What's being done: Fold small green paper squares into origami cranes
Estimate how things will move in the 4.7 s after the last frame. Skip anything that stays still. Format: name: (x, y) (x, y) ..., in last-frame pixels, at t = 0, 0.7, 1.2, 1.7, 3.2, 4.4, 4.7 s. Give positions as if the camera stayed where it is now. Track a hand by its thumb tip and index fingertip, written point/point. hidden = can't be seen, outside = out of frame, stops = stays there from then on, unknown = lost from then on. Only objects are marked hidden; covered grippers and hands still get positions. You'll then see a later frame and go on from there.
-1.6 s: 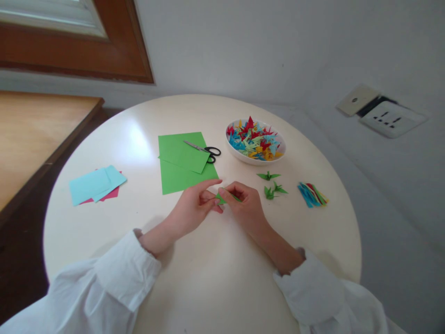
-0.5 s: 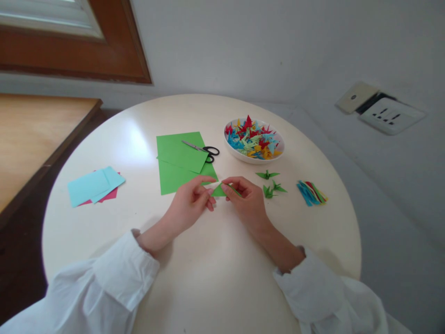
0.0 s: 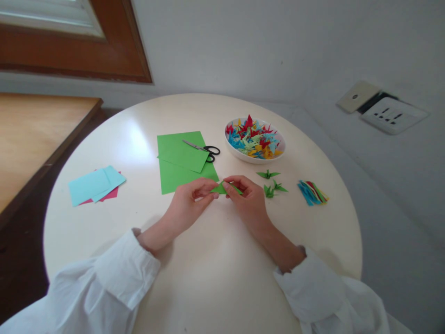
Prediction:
left hand: (219, 194)/(219, 187) (214, 186)/(213, 188) (216, 190)/(218, 190) (220, 187)/(216, 190) (223, 191)/(212, 191) stops
right hand: (223, 184)/(223, 182) (219, 190)/(218, 184) (219, 192)/(220, 189) (222, 188)/(222, 188) stops

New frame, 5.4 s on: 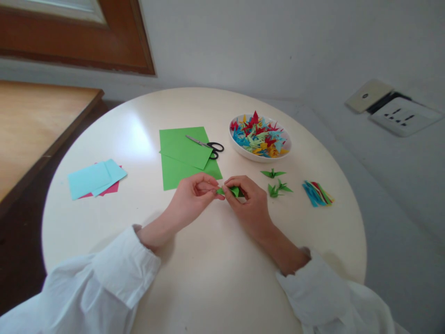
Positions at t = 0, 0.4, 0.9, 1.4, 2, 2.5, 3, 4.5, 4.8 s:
partly folded green paper crane: (231, 191) (232, 193) (222, 185) (219, 185) (216, 189) (214, 186) (210, 188) (212, 191) (212, 191)
left hand: (225, 192)/(219, 187) (230, 192)/(218, 186) (223, 189)/(213, 183) (219, 191)/(212, 185) (219, 188)/(220, 183) (216, 186)/(216, 185) (217, 184)/(216, 185) (214, 191)/(210, 193) (214, 191)/(211, 191)

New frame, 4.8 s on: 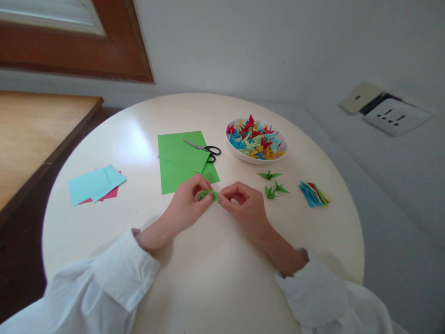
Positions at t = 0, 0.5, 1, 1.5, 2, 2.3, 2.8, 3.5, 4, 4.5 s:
partly folded green paper crane: (209, 194) (210, 195) (209, 193) (209, 187) (213, 190) (214, 206) (213, 258) (234, 264) (236, 206) (228, 184)
left hand: (211, 194)/(208, 194) (212, 193)/(214, 191) (210, 190)/(211, 188) (207, 187)/(207, 185) (207, 189)/(204, 194) (211, 211)/(205, 214) (208, 277)/(199, 271) (237, 283)/(213, 251) (235, 213)/(223, 196) (215, 188)/(217, 180)
right hand: (220, 198)/(222, 199) (219, 197)/(221, 197) (219, 192)/(223, 191) (224, 189)/(227, 190) (221, 190)/(222, 184) (218, 204)/(219, 198) (214, 257)/(213, 254) (237, 263)/(231, 265) (243, 211)/(234, 208) (241, 189)/(228, 180)

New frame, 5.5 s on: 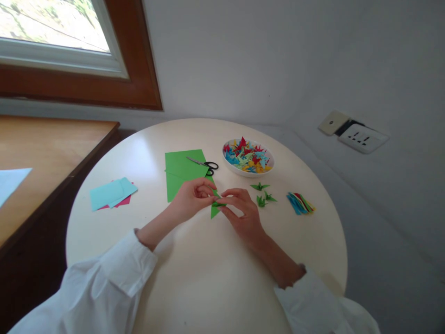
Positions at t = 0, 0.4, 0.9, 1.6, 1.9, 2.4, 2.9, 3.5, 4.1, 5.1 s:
partly folded green paper crane: (216, 206) (216, 206) (215, 205) (221, 195) (224, 193) (223, 194) (223, 191) (221, 199) (224, 202) (222, 199)
left hand: (223, 200)/(216, 191) (222, 198)/(217, 198) (222, 197)/(219, 200) (227, 201)/(223, 196) (223, 196)/(216, 193) (222, 199)/(216, 202) (219, 200)/(217, 199) (211, 196)/(225, 190) (224, 213)/(229, 204) (217, 195)/(217, 193)
right hand: (220, 205)/(216, 202) (223, 202)/(219, 203) (221, 202)/(221, 204) (225, 199)/(223, 200) (226, 195)/(227, 195) (227, 193)/(230, 191) (224, 198)/(229, 192) (225, 199)/(222, 195) (227, 200)/(223, 196) (225, 204)/(225, 204)

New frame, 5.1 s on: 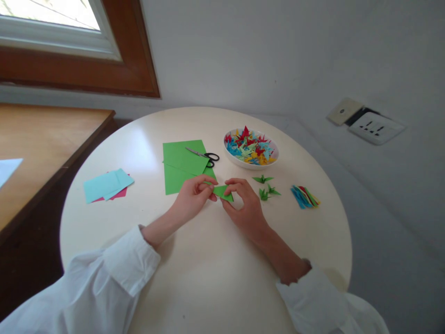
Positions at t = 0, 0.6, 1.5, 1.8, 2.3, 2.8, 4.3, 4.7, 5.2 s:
partly folded green paper crane: (222, 192) (224, 194) (231, 196) (231, 196) (230, 197) (230, 197) stops
left hand: (217, 187)/(218, 186) (221, 189)/(221, 187) (223, 193)/(220, 195) (222, 192)/(219, 196) (219, 197)/(219, 198) (219, 198)/(218, 198) (220, 206)/(213, 201) (223, 202)/(212, 198) (225, 202)/(213, 198)

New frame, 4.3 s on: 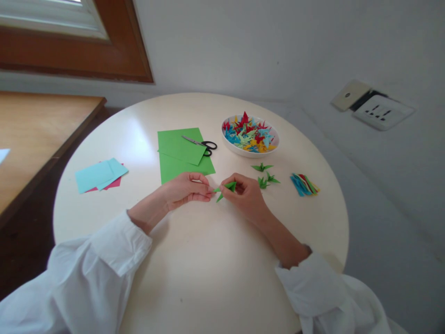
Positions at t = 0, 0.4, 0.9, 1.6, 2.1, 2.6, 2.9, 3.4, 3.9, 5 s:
left hand: (217, 193)/(210, 189) (220, 189)/(209, 185) (222, 189)/(210, 186) (225, 189)/(214, 188) (224, 189)/(214, 189) (224, 190)/(214, 188) (222, 187)/(214, 186) (222, 188)/(214, 186) (222, 185)/(215, 184) (223, 184)/(212, 180)

